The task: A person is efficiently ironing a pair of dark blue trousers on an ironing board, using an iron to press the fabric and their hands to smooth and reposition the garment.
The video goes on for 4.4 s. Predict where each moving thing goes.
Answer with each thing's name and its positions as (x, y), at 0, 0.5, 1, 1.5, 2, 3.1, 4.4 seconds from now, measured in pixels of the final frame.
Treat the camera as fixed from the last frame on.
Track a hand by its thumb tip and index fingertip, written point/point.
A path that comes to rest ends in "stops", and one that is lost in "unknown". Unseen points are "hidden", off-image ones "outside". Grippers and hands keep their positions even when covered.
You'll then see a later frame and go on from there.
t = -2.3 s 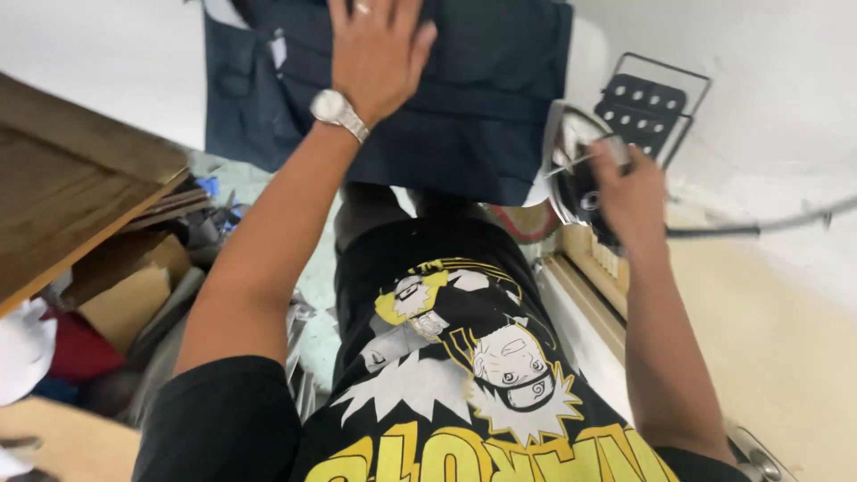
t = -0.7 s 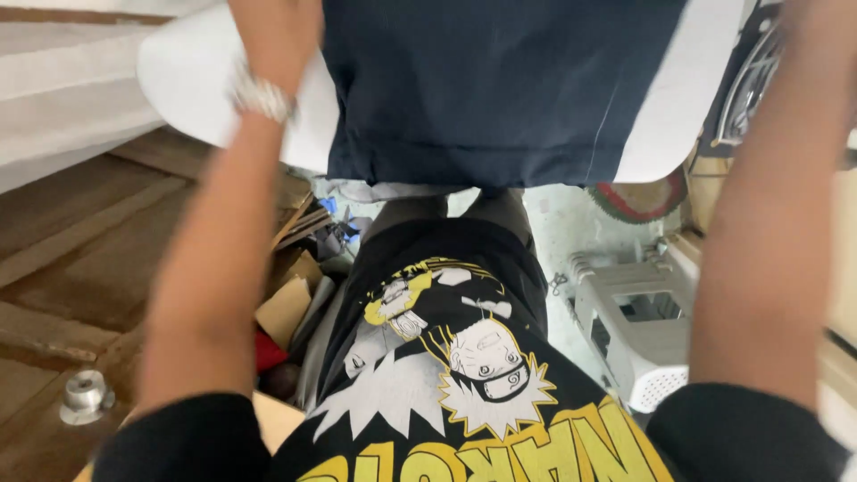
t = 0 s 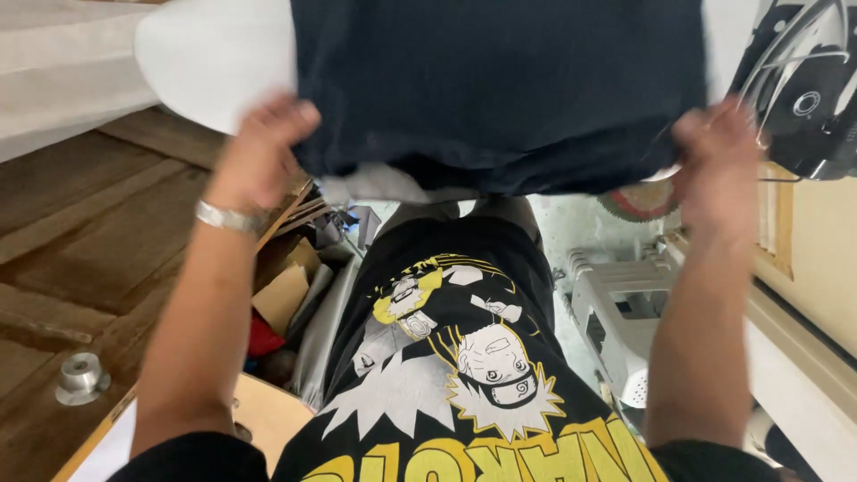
dark blue trousers: (495, 87) (487, 84) (403, 91) (393, 93) (408, 98) (403, 95) (401, 99)
left hand: (316, 112)/(308, 104) (398, 103)/(383, 51) (351, 194)/(331, 157) (486, 163)/(489, 146) (427, 146)/(417, 109) (408, 98)/(416, 63) (454, 86)/(456, 85)
right hand: (674, 120)/(702, 123) (612, 52)/(651, 26) (544, 137)/(567, 121) (526, 112)/(548, 127) (555, 117)/(567, 106) (555, 94)/(575, 74) (532, 150)/(536, 158)

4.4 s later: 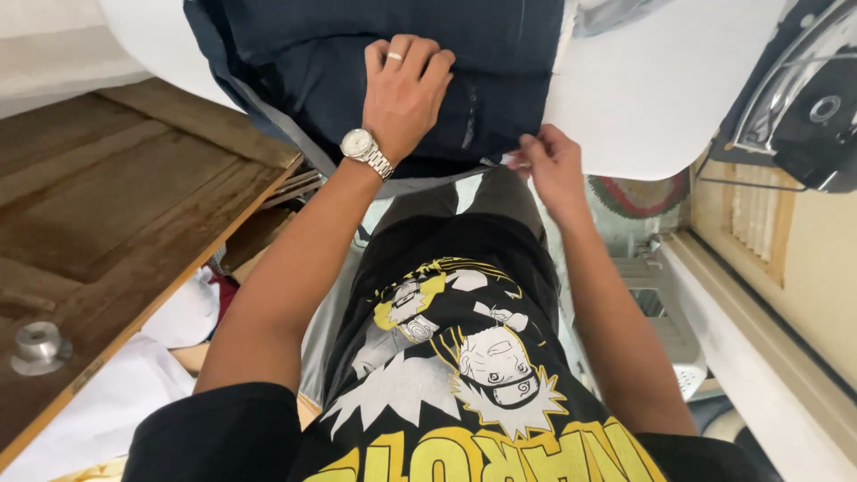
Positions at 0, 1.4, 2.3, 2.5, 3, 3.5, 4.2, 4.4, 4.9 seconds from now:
dark blue trousers: (388, 74) (407, 79) (424, 93) (410, 93) (404, 84) (404, 84) (434, 112) (442, 118) (438, 103)
left hand: (444, 64)/(447, 62) (513, 90)/(530, 63) (435, 77)/(411, 40) (481, 89)/(463, 46) (488, 101)/(486, 54) (496, 113)/(495, 64) (518, 156)/(524, 132) (534, 162)/(538, 136) (517, 85)/(526, 51)
right hand: (526, 138)/(530, 147) (546, 68)/(548, 72) (522, 109)/(540, 31) (526, 117)/(551, 21) (514, 135)/(554, 30) (528, 120)/(540, 65) (550, 94)/(542, 78) (552, 102)/(546, 75) (552, 99)/(551, 66)

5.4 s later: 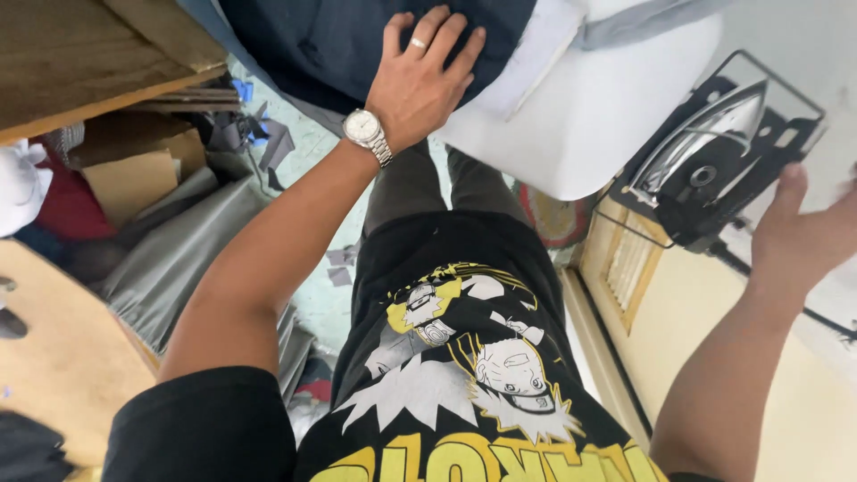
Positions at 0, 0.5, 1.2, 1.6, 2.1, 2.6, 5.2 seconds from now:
black and silver steam iron: (702, 161) (697, 195) (573, 107) (553, 88) (519, 44) (527, 39) outside
left hand: (471, 65)/(482, 29) (480, 87)/(486, 37) (478, 78)/(483, 37) (457, 55)/(456, 2) (397, 8)/outside outside outside
right hand: (795, 158)/(851, 171) (786, 164)/(729, 217) (528, 113)/(588, 123) (503, 98)/(571, 99) (467, 50)/(536, 47) (489, 42)/(557, 58) outside

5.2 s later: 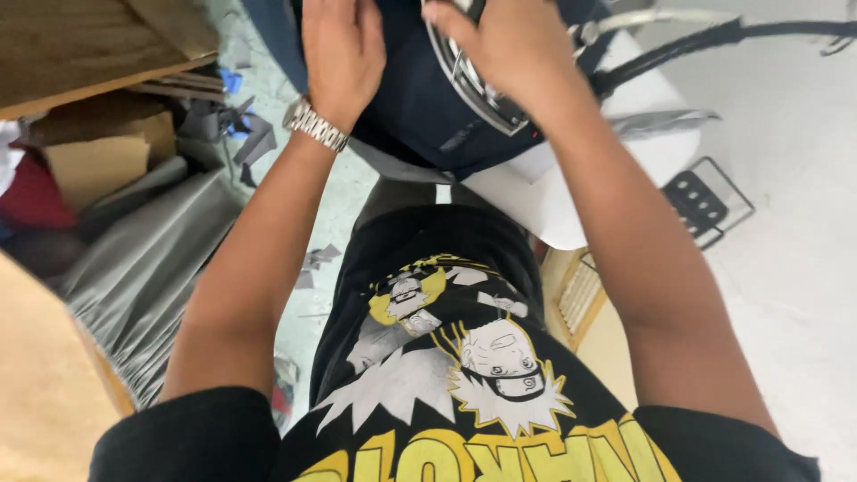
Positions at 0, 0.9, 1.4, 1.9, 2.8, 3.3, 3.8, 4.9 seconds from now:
dark blue trousers: (415, 74) (415, 74) (415, 74) (415, 74) (415, 74) (415, 40) (422, 35) (423, 37)
black and silver steam iron: (489, 54) (554, 120) (514, 68) (542, 116) (673, 242) (658, 231) stops
right hand: (436, 21)/outside (527, 115)/(572, 131) (470, 17)/outside (510, 108)/(556, 111) (737, 210)/(713, 234) (682, 193)/(688, 183) (505, 99)/(531, 86) (494, 127)/(514, 138)

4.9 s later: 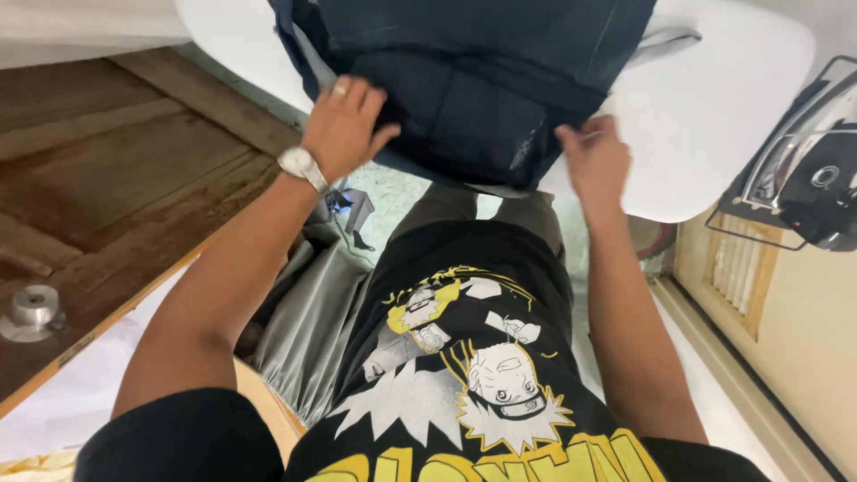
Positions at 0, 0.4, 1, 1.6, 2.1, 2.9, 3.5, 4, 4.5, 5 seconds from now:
black and silver steam iron: (814, 163) (814, 163) (814, 163) (814, 163) (823, 167) (689, 163) (509, 108) (543, 114) (506, 98) (468, 88)
left hand: (398, 128)/(380, 97) (389, 102)/(382, 111) (425, 108)/(420, 50) (450, 134)/(453, 89) (471, 138)/(470, 94) (444, 107)/(441, 73) unknown
right hand: (562, 127)/(586, 130) (572, 144)/(583, 153) (538, 128)/(560, 100) (492, 123)/(490, 96) outside (692, 167)/(715, 165) (466, 134)/(524, 119) (520, 113)/(567, 132) (461, 110)/(519, 112) (415, 98)/(474, 98)

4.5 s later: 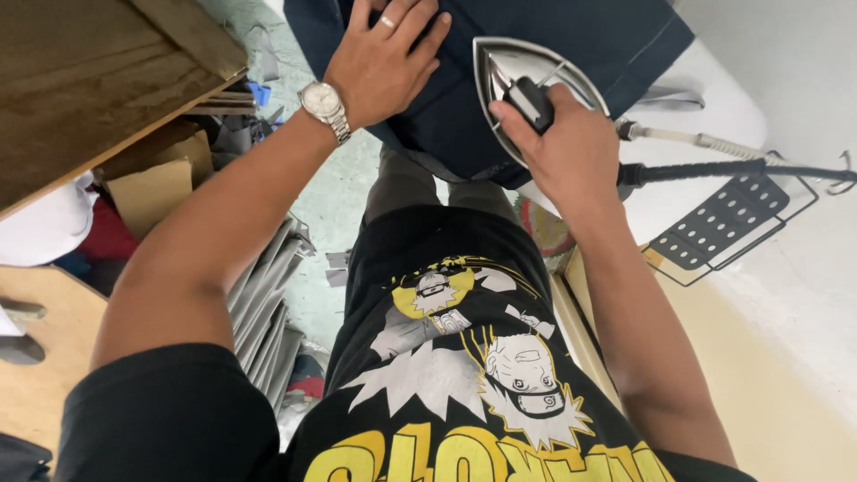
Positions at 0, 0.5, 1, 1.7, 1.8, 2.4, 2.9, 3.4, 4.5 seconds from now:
black and silver steam iron: (538, 104) (494, 67) (430, 16) (577, 161) (564, 154) (501, 86) outside (521, 126) (512, 67)
left hand: (443, 56)/(450, 15) (420, 45)/outside outside (460, 91)/(463, 35) (459, 89)/(466, 34) (420, 35)/outside outside (421, 19)/outside (410, 64)/outside
right hand: (497, 105)/(547, 123) (457, 77)/(508, 94) outside (550, 160)/(580, 175) (517, 148)/(549, 156) (451, 85)/(507, 98) outside (456, 164)/(505, 138) (460, 89)/(512, 93)

